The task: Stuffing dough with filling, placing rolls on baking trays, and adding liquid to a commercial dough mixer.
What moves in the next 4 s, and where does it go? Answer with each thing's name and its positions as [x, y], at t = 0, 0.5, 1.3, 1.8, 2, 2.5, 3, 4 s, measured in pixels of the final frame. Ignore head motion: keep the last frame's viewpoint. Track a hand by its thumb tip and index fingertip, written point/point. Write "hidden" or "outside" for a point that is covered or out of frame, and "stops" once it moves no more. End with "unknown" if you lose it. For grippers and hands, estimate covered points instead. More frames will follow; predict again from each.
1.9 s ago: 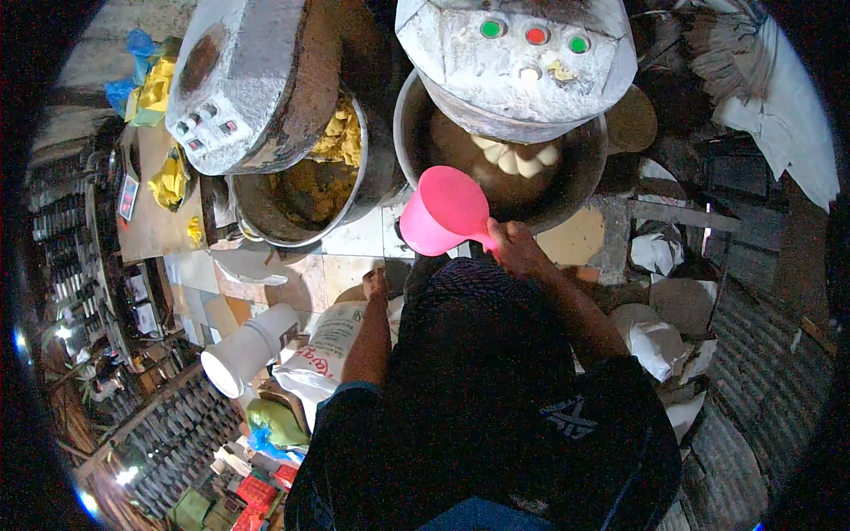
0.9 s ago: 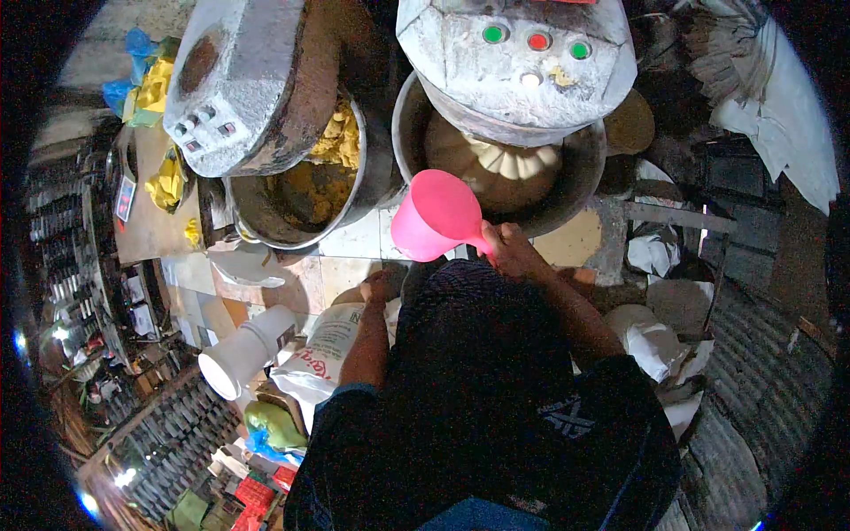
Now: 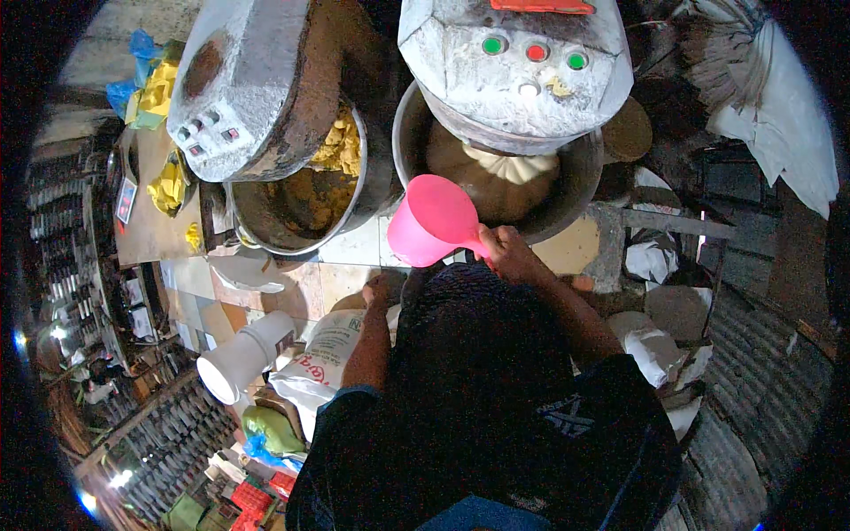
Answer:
pink plastic scoop: [433, 220] [431, 222] [387, 186] [188, 82] [200, 45] [174, 67] stops
left hand: [389, 268]/[386, 271] [380, 267]/[379, 263] [368, 264]/[371, 269] [346, 328]/[355, 328] [338, 332]/[346, 332] [308, 299]/[312, 298] [246, 300]/[259, 303] [211, 319]/[214, 315]
right hand: [484, 247]/[476, 225] [479, 244]/[472, 235] [423, 189]/[447, 204] [188, 61]/[219, 69] [201, 25]/[218, 35] [152, 53]/[163, 51] [117, 246]/[118, 242] [145, 230]/[143, 223]

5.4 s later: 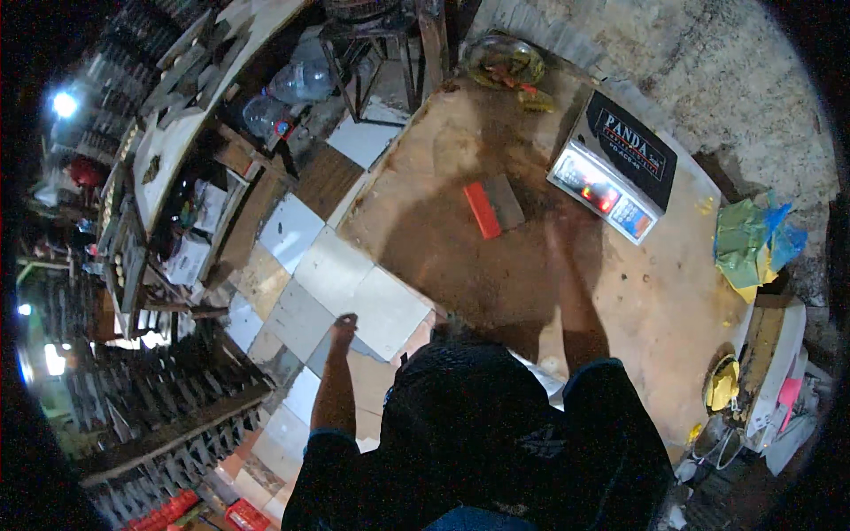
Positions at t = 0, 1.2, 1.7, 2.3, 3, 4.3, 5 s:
pale dough ball: hidden [121, 283] [121, 283] [126, 280] [111, 194] [126, 186] [131, 171]
left hand: [354, 312]/[355, 313] [283, 310]/[291, 319] [175, 302]/[180, 305] [123, 277]/[128, 285] [113, 193]/[116, 193] [124, 187]/[130, 184] [130, 171]/[134, 170]
right hand: [546, 206]/[557, 202] [312, 160]/[325, 157] [224, 127]/[227, 126] [132, 190]/[132, 189] [113, 191]/[108, 189] [165, 158]/[161, 157] [135, 161]/[135, 160]

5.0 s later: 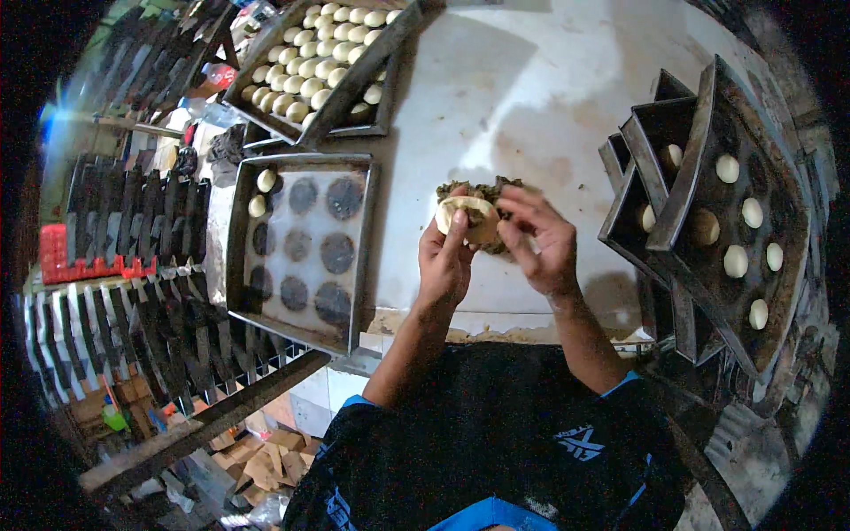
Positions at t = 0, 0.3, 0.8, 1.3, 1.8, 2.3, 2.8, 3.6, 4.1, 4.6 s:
pale dough ball: [467, 219] [422, 252] [332, 442] [367, 464] [596, 422] [745, 317] [750, 228] [732, 127] stops
pale dough ball: [258, 206] [258, 206] [258, 206] [258, 206] [258, 206] [258, 206] [258, 206] [308, 193] [568, 347] [389, 417]
left hand: [463, 213]/[469, 191] [447, 281]/[391, 237] [339, 455]/[320, 442] [356, 487]/[368, 467] [653, 454]/[646, 415] [722, 354]/[731, 322] [543, 316]/[527, 292] [328, 193]/[299, 184] [574, 347]/[566, 308] [388, 415]/[403, 393]
right hand: [504, 223]/[504, 204] [432, 280]/[442, 254] [328, 453]/[329, 426] [374, 473]/[368, 463] [627, 436]/[624, 416] [767, 306]/[757, 295] [732, 117]/[734, 88] [593, 308]/[593, 282] [580, 378]/[591, 335] [394, 396]/[388, 369]

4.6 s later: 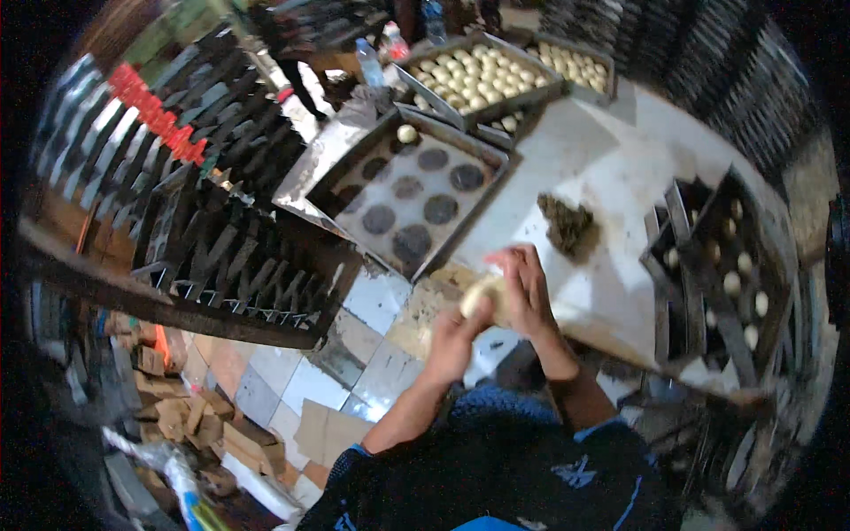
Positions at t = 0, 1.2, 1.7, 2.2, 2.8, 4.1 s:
pale dough ball: [483, 300] [559, 211] [548, 211] [404, 280] [452, 320] [770, 232]
left hand: [486, 295]/[497, 291] [553, 205]/[556, 208] [540, 210]/[545, 200] [413, 300]/[408, 257] [459, 343]/[476, 306] [742, 297]/[748, 276]
right hand: [514, 263]/[498, 260] [581, 241]/[578, 238] [571, 225]/[575, 208] [428, 286]/[433, 268] [474, 337]/[483, 315] [768, 237]/[767, 228]

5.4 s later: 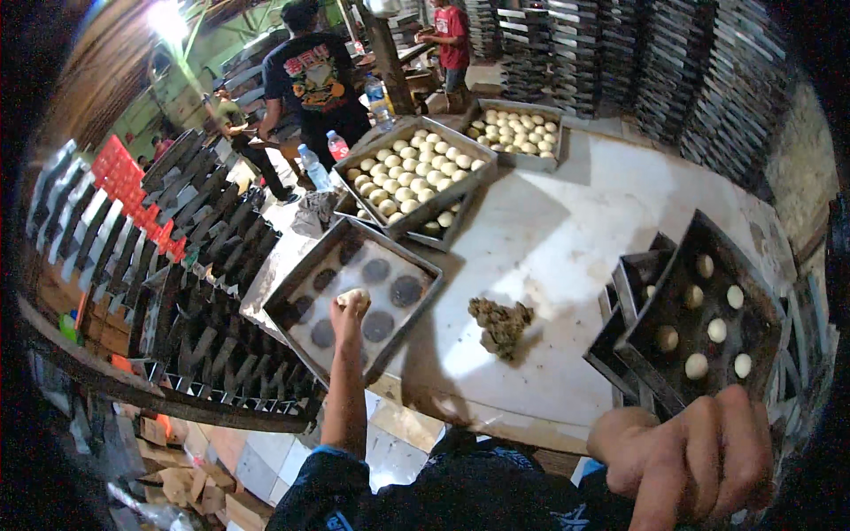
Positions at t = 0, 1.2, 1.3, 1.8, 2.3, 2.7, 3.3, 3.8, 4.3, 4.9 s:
pale dough ball: [352, 299] [320, 456] [312, 458] [382, 372] [464, 321] [479, 317] [476, 338] [375, 385] [304, 462] [403, 485]
left hand: [355, 290]/[346, 289] [329, 472]/[306, 438] [316, 458]/[313, 435] [389, 376]/[392, 362] [452, 313]/[470, 310] [474, 311]/[479, 302] [469, 333]/[479, 330] [380, 386]/[370, 363] [307, 466]/[307, 442] [409, 496]/[416, 469]

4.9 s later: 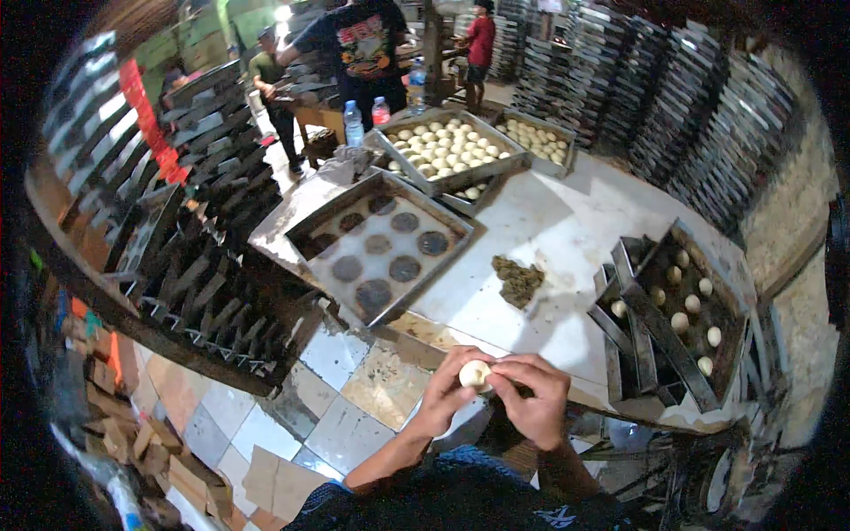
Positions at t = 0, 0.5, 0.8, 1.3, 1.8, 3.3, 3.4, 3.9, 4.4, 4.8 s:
pale dough ball: [475, 376] [662, 349] [644, 351] [725, 325] [722, 308] [696, 258] [696, 258] hidden hidden hidden
metal baking tray with dark round marks: [379, 246] [379, 246] [379, 246] [379, 246] [379, 246] [348, 267] [353, 260] [617, 221] [717, 283] [709, 301]
left hand: [483, 385]/[488, 358] [678, 367]/[670, 313] [675, 350]/[664, 348] [685, 368]/[694, 347] [508, 291]/[502, 275] [287, 335]/[289, 331] [278, 334]/[279, 326] [468, 238]/[458, 215] [483, 322]/[463, 290] [445, 301]/[432, 271]
right hand: [491, 377]/[501, 362] [667, 361]/[672, 349] [683, 367]/[687, 349] [736, 310]/[725, 315] [724, 286]/[731, 274] [460, 265]/[456, 252] [480, 286]/[473, 255] [709, 350]/[708, 351] [699, 379]/[712, 373] [693, 370]/[700, 379]

